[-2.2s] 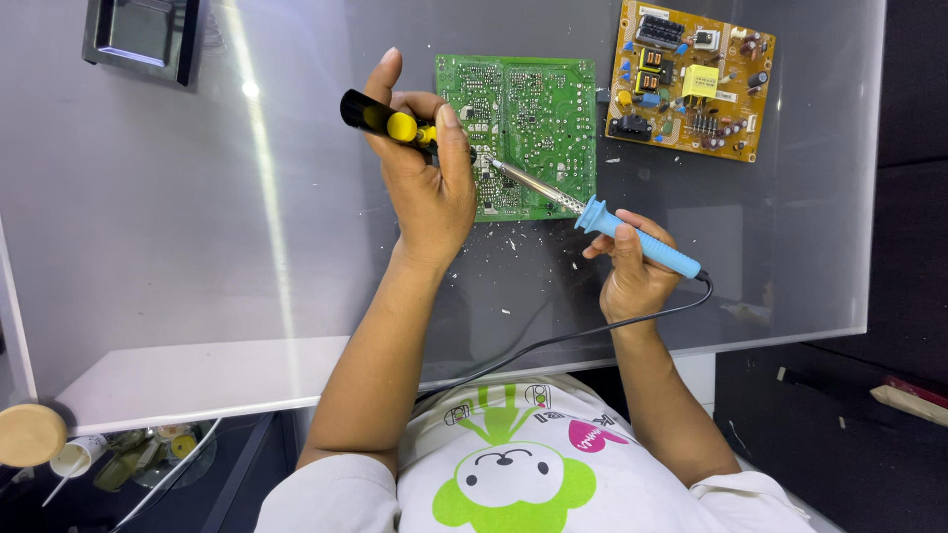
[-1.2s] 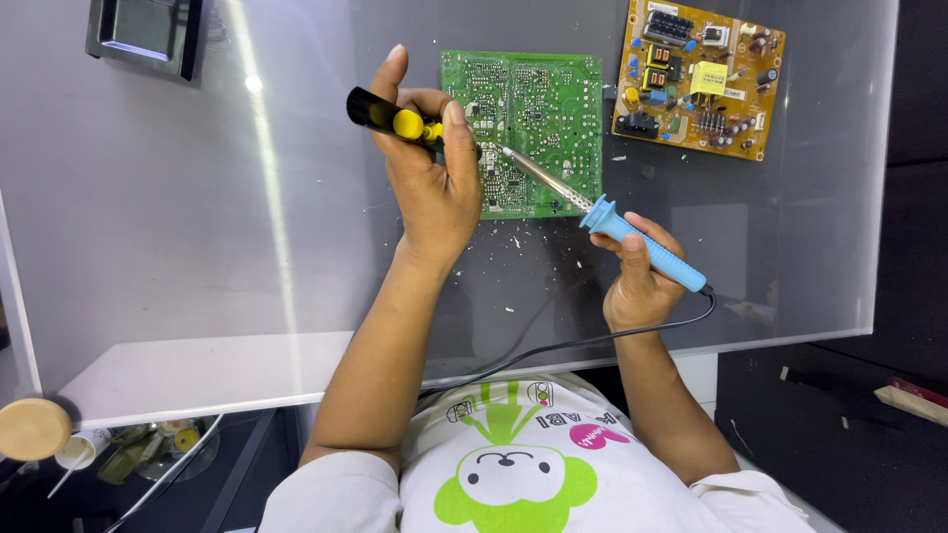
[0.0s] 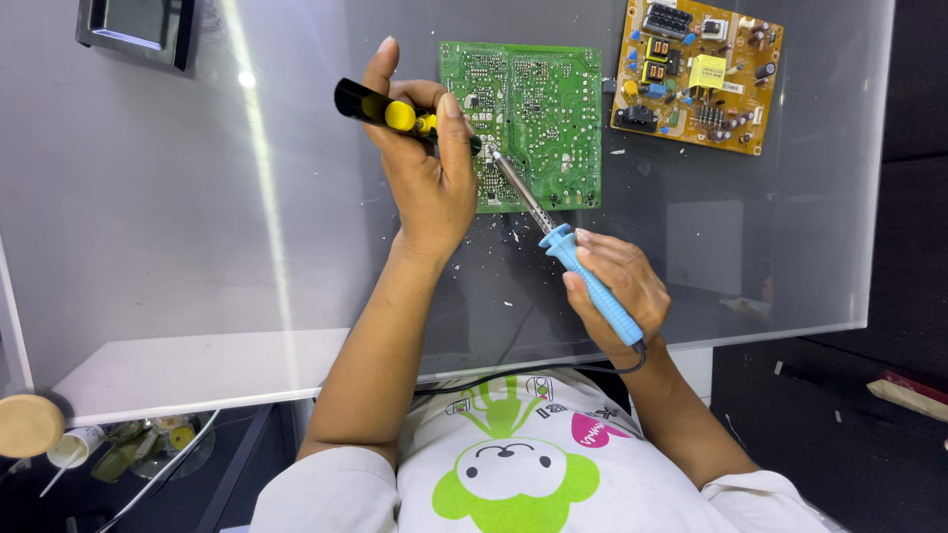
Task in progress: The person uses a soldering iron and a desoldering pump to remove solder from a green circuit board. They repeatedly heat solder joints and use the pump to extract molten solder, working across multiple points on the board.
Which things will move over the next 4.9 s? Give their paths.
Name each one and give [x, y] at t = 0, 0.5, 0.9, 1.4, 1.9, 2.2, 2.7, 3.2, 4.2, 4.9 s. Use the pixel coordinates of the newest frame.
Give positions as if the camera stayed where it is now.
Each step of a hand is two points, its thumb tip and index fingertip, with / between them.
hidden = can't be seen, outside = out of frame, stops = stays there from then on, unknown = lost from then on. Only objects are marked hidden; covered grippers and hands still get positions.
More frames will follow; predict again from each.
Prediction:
blue-handled soldering iron: [561, 243] [555, 249] [556, 248] [630, 219] [651, 210] [650, 208] [624, 210] [613, 212] [611, 155] [604, 149]
black and yellow desoldering pump: [412, 120] [396, 123] [408, 122] [426, 118] [327, 149] [313, 150] [368, 154] [399, 171] stops
left hand: [446, 103]/[391, 52] [441, 101]/[355, 58] [443, 103]/[373, 57] [458, 103]/[418, 55] [254, 114]/[358, 154] [278, 132]/[283, 81] [387, 129]/[374, 108] [424, 145]/[418, 127] stops
right hand: [569, 270]/[580, 253] [557, 276]/[568, 265] [560, 274]/[570, 265] [661, 247]/[662, 225] [681, 233]/[693, 226] [680, 238]/[694, 220] [684, 208]/[666, 206] [671, 209]/[653, 209] [644, 138]/[643, 135] [637, 133]/[640, 124]

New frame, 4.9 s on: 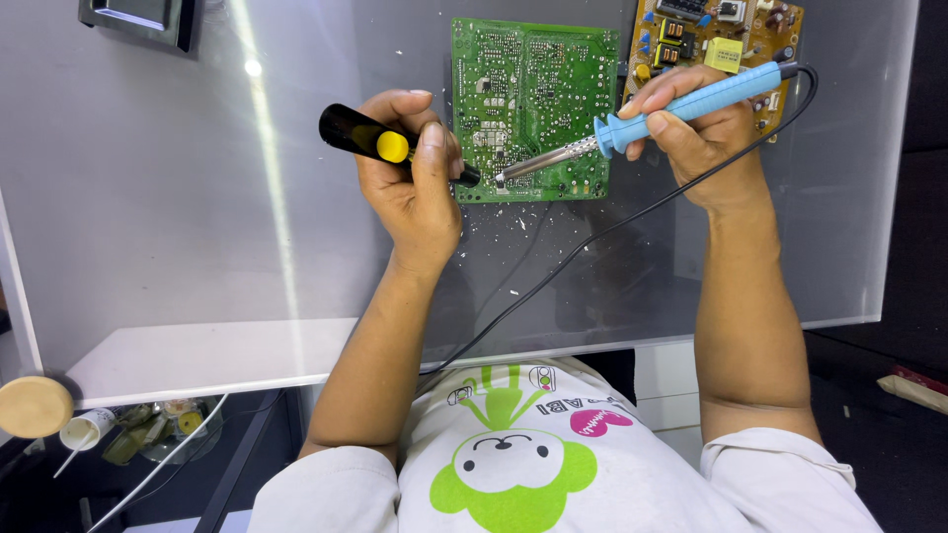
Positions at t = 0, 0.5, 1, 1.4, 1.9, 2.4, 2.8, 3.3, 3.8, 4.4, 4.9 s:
blue-handled soldering iron: [613, 135] [617, 144] [626, 178] [625, 185] [623, 182] [623, 180] [614, 170] [597, 164] [588, 164] [598, 167] [602, 170]
black and yellow desoldering pump: [403, 150] [405, 154] [417, 161] [420, 168] [419, 166] [420, 165] [419, 168] [416, 177] [398, 176] [403, 177] [407, 175]
left hand: [429, 129]/[422, 106] [433, 133]/[424, 110] [444, 142]/[434, 115] [452, 147]/[435, 120] [452, 148]/[435, 121] [453, 147]/[437, 120] [452, 150]/[434, 122] [447, 157]/[429, 132] [437, 161]/[395, 126] [441, 162]/[399, 125] [444, 161]/[403, 122]
right hand: [647, 117]/[651, 109] [650, 130]/[654, 119] [672, 168]/[673, 166] [670, 176]/[668, 174] [670, 170]/[671, 167] [669, 169]/[668, 167] [652, 161]/[652, 157] [624, 160]/[629, 153] [609, 162]/[617, 155] [621, 163]/[630, 158] [626, 172]/[636, 162]

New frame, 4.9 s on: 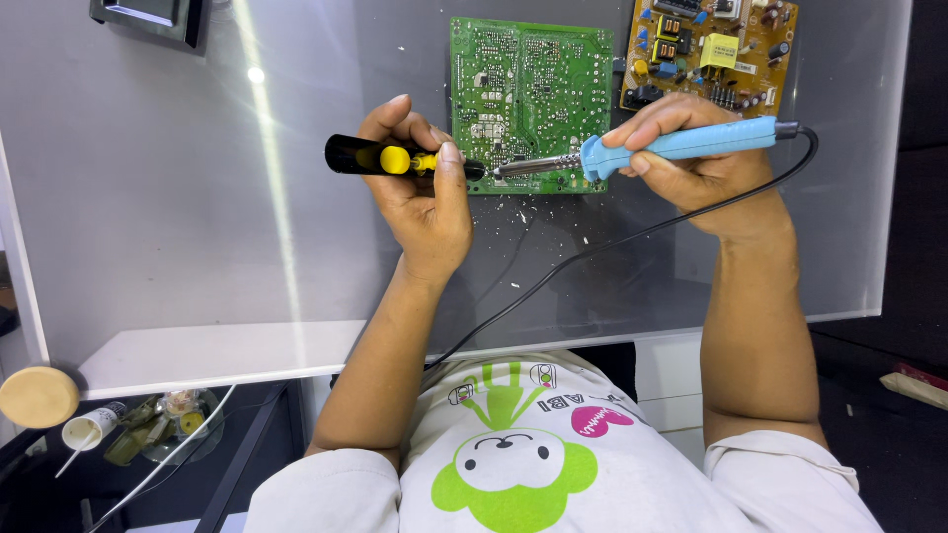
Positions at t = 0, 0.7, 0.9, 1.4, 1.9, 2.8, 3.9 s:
blue-handled soldering iron: [601, 158] [653, 146] [670, 166] [631, 208] [629, 224] [665, 199] [658, 206]
black and yellow desoldering pump: [410, 161] [431, 143] [408, 144] [355, 141] [373, 67] [464, 83] [461, 81]
green circuit board: [530, 108] [530, 108] [530, 108] [530, 108] [530, 108] [541, 69] [544, 66]
left hand: [446, 148]/[407, 109] [465, 133]/[444, 88] [450, 136]/[433, 107] [330, 123]/[326, 75] [355, 38]/[368, 26] [492, 69]/[479, 31] [490, 69]/[473, 28]
right hand: [626, 160]/[635, 150] [699, 141]/[702, 134] [721, 168]/[720, 159] [672, 218]/[675, 209] [675, 223]/[668, 223] [717, 204]/[706, 201] [694, 217]/[695, 209]

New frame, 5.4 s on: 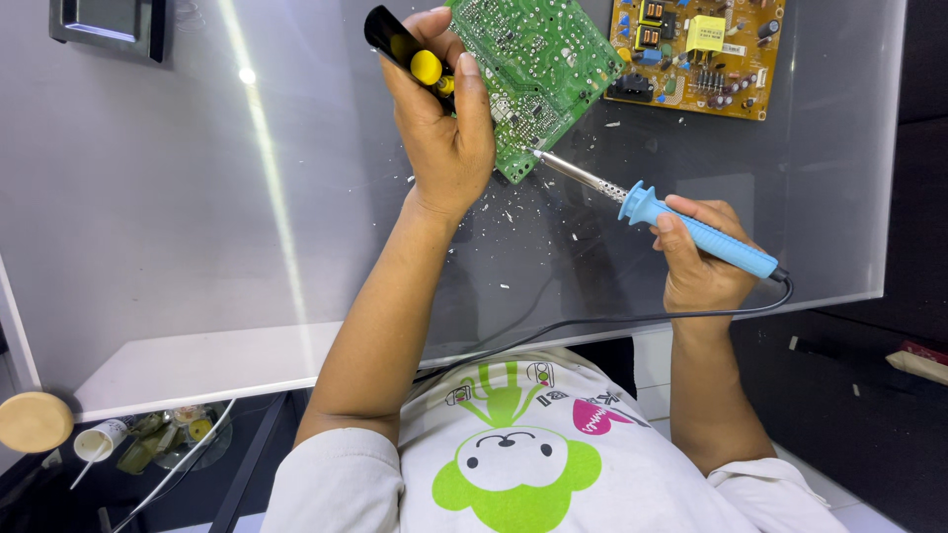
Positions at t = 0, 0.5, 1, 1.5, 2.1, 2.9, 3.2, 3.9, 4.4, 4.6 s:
blue-handled soldering iron: [641, 204] [629, 204] [625, 205] [632, 201] [661, 206] [648, 202] [648, 190] [639, 195] [635, 202] [633, 204]
black and yellow desoldering pump: [434, 77] [429, 74] [456, 93] [488, 97] [370, 116] [359, 105] [373, 104] [407, 114] stops
left hand: [461, 61]/[440, 20] [463, 59]/[431, 16] [492, 80]/[462, 33] [520, 86]/[493, 35] [273, 63]/[385, 107] [321, 70]/[310, 40] [392, 85]/[343, 48] [439, 101]/[387, 57] [443, 103]/[393, 55] [444, 103]/[395, 55]
right hand: [664, 214]/[673, 203] [648, 212]/[659, 203] [642, 216]/[654, 204] [653, 212]/[660, 200] [691, 217]/[696, 204] [679, 224]/[686, 209] [688, 198]/[683, 191] [677, 201]/[673, 196] [669, 214]/[668, 206] [668, 216]/[668, 208]

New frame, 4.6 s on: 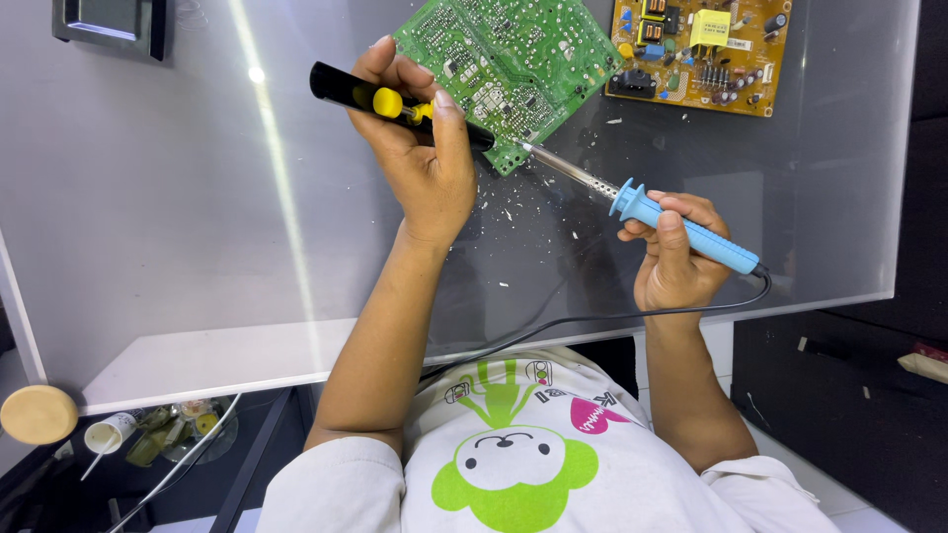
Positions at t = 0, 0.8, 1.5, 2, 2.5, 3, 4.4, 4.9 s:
blue-handled soldering iron: [633, 201] [614, 215] [616, 215] [682, 201] [643, 200] [637, 203] [638, 207] [674, 202]
black and yellow desoldering pump: [406, 110] [412, 103] [437, 99] [478, 105] [371, 131] [357, 118] [443, 98] [493, 101]
left hand: [438, 100]/[387, 51] [441, 89]/[374, 30] [475, 82]/[396, 27] [511, 96]/[471, 36] [287, 91]/[396, 151] [316, 98]/[341, 73] [477, 86]/[449, 48] [531, 93]/[503, 35]
right hand: [668, 214]/[668, 206] [638, 228]/[641, 225] [632, 232]/[640, 225] [710, 222]/[712, 212] [674, 211]/[674, 202] [669, 214]/[666, 205] [668, 218]/[665, 210] [709, 216]/[707, 206]

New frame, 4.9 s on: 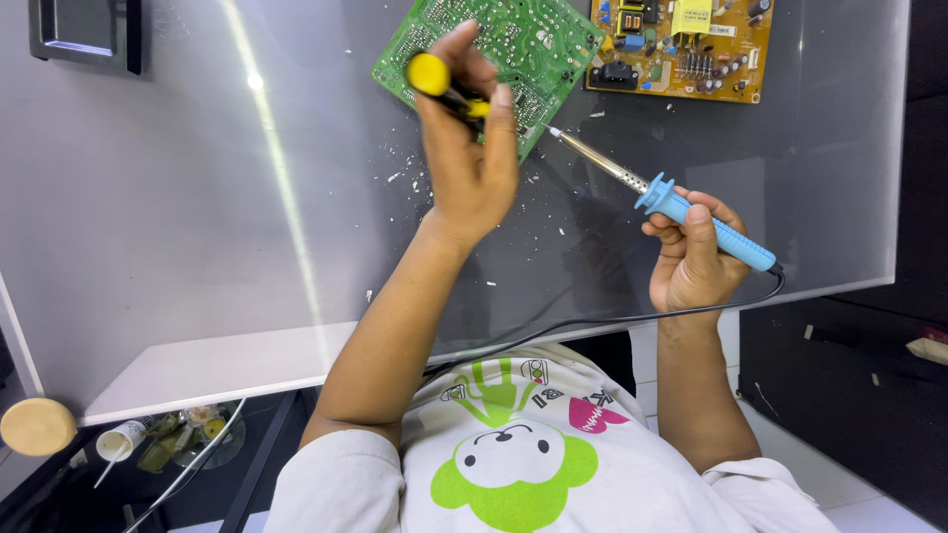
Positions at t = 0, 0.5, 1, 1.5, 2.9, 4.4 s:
blue-handled soldering iron: [659, 195] [639, 199] [632, 208] [622, 211] [616, 219] [653, 194]
black and yellow desoldering pump: [462, 102] [359, 125] [341, 119] [375, 101] [447, 99] [323, 136]
left hand: [500, 92]/[468, 35] [313, 83]/[376, 83] [298, 97]/[317, 61] [407, 91]/[359, 49] [485, 82]/[421, 17] [271, 110]/[322, 72]
right hand: [695, 207]/[692, 197] [675, 209]/[670, 201] [664, 223]/[663, 212] [652, 228]/[651, 217] [644, 237]/[642, 225] [694, 207]/[684, 200]

